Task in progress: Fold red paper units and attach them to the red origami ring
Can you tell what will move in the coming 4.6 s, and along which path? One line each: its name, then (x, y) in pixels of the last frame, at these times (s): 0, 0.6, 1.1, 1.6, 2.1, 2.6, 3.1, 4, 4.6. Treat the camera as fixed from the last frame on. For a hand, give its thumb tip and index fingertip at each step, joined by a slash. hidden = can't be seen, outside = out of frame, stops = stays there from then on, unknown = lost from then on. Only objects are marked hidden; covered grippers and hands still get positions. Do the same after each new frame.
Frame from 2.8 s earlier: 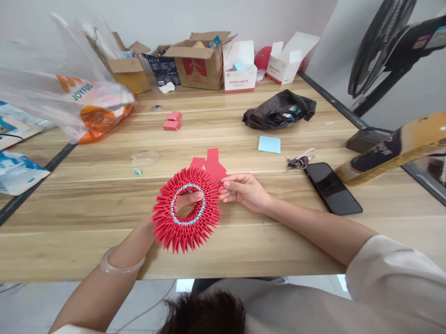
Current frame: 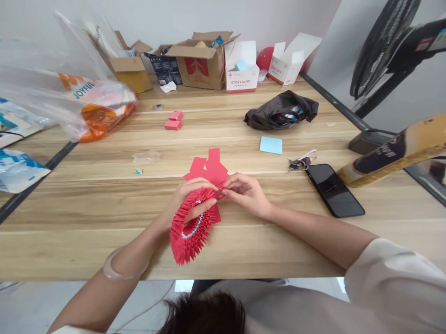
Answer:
right hand: (224, 194)/(224, 190) (224, 192)/(220, 195) (222, 192)/(218, 191) (223, 191)/(217, 188) (223, 191)/(220, 189) (219, 194)/(219, 191) (225, 192)/(219, 194) (224, 195)/(216, 198) (223, 195)/(219, 199)

